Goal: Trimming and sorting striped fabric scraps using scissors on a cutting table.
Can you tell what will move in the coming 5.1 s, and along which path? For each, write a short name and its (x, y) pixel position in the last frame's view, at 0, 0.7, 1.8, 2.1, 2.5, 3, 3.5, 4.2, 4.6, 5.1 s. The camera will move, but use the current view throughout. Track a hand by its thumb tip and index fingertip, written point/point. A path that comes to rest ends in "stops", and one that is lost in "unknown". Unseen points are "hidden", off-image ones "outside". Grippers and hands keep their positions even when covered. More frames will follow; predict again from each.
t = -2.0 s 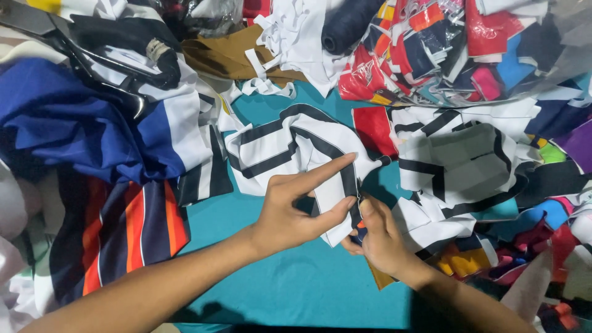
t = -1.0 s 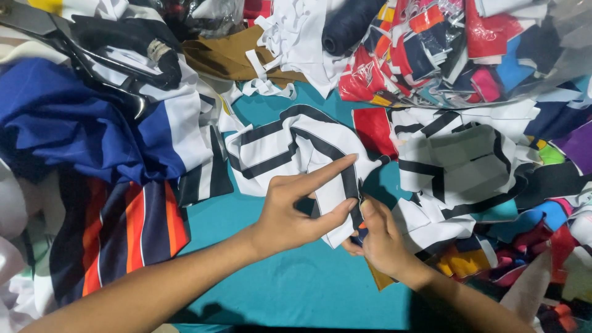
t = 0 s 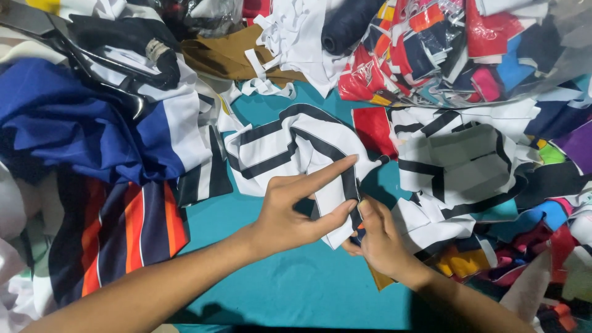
white fabric strip with black stripes: (310, 153) (310, 153) (311, 153) (311, 154) (312, 153) (314, 151) (320, 151) stops
left hand: (352, 201)/(349, 159) (353, 201)/(350, 159) (354, 205)/(353, 163) (353, 204)/(352, 162) (355, 208)/(354, 163) (358, 207)/(353, 160) (360, 209)/(355, 158) stops
right hand: (360, 202)/(346, 226) (361, 202)/(343, 212) (364, 202)/(359, 227) (371, 201)/(360, 199) (366, 197)/(355, 222) (365, 198)/(342, 215) (360, 199)/(347, 223) (362, 201)/(339, 219) (364, 201)/(341, 220) (362, 201)/(344, 224)

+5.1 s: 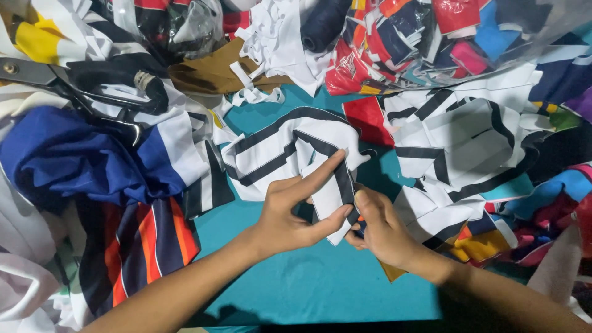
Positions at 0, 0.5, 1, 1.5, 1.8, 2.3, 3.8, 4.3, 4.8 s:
white fabric strip with black stripes: (302, 151) (301, 151) (301, 151) (298, 150) (295, 148) (305, 148) (313, 156) (307, 156) (315, 182)
small orange-handled thread snips: (359, 207) (359, 205) (358, 205) (357, 197) (361, 187) (371, 182) (396, 168) (388, 176) (376, 194)
left hand: (349, 207)/(337, 155) (349, 208)/(340, 157) (348, 209)/(340, 157) (337, 187)/(321, 131) (323, 169)/(312, 124) (334, 180)/(332, 137) (322, 178)/(312, 131) (332, 192)/(339, 155) (343, 193)/(327, 182)
right hand: (356, 194)/(342, 219) (360, 192)/(347, 222) (359, 192)/(341, 215) (360, 190)/(350, 217) (352, 196)/(341, 193) (350, 188)/(347, 203) (369, 177)/(384, 185) (353, 182)/(376, 201) (340, 199)/(367, 212)

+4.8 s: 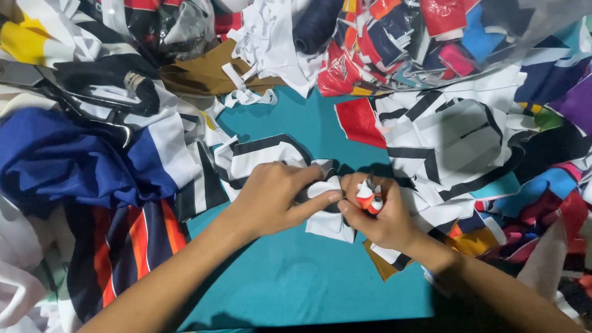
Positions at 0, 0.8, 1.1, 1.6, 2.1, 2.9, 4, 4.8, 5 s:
white fabric strip with black stripes: (310, 183) (309, 189) (304, 193) (307, 182) (326, 155) (302, 149) (295, 156) (296, 148) (298, 151)
small orange-handled thread snips: (370, 194) (360, 187) (356, 185) (358, 189) (409, 149) (388, 159) (381, 165) (390, 155) (392, 153)
left hand: (337, 193)/(322, 183) (322, 180)/(335, 176) (320, 198)/(334, 179) (320, 196)/(331, 147) (297, 174)/(281, 162) (302, 132)/(307, 141) (322, 174)/(304, 180) (313, 171)/(294, 164) (323, 187)/(315, 179)
right hand: (335, 200)/(362, 212) (334, 190)/(354, 201) (338, 195)/(351, 200) (337, 198)/(335, 196) (389, 142)/(380, 151) (370, 161)/(366, 170) (359, 168)/(361, 179) (364, 157)/(368, 159) (374, 158)/(369, 153)

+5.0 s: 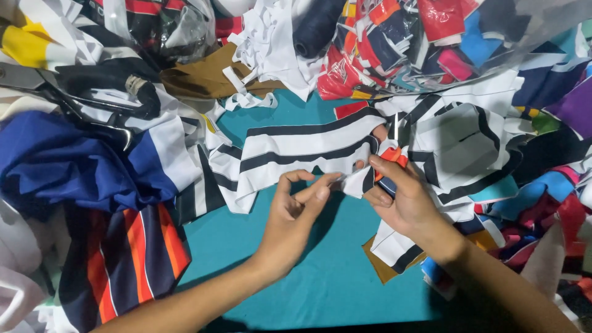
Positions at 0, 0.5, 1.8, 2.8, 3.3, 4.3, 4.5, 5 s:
white fabric strip with black stripes: (298, 154) (293, 160) (291, 165) stops
small orange-handled thread snips: (391, 155) (385, 164) (358, 184) (354, 183) (347, 195) stops
left hand: (322, 190)/(314, 182) (326, 182)/(333, 198) (321, 172)/(310, 144) (322, 180)/(313, 141) (322, 184)/(315, 145) (329, 189)/(321, 146) stops
right hand: (373, 161)/(368, 156) (360, 167)/(363, 181) (338, 197)/(336, 197) (362, 178)/(346, 192) (345, 187)/(323, 194) (348, 193)/(327, 180) (348, 191)/(321, 190) (348, 193)/(322, 187)

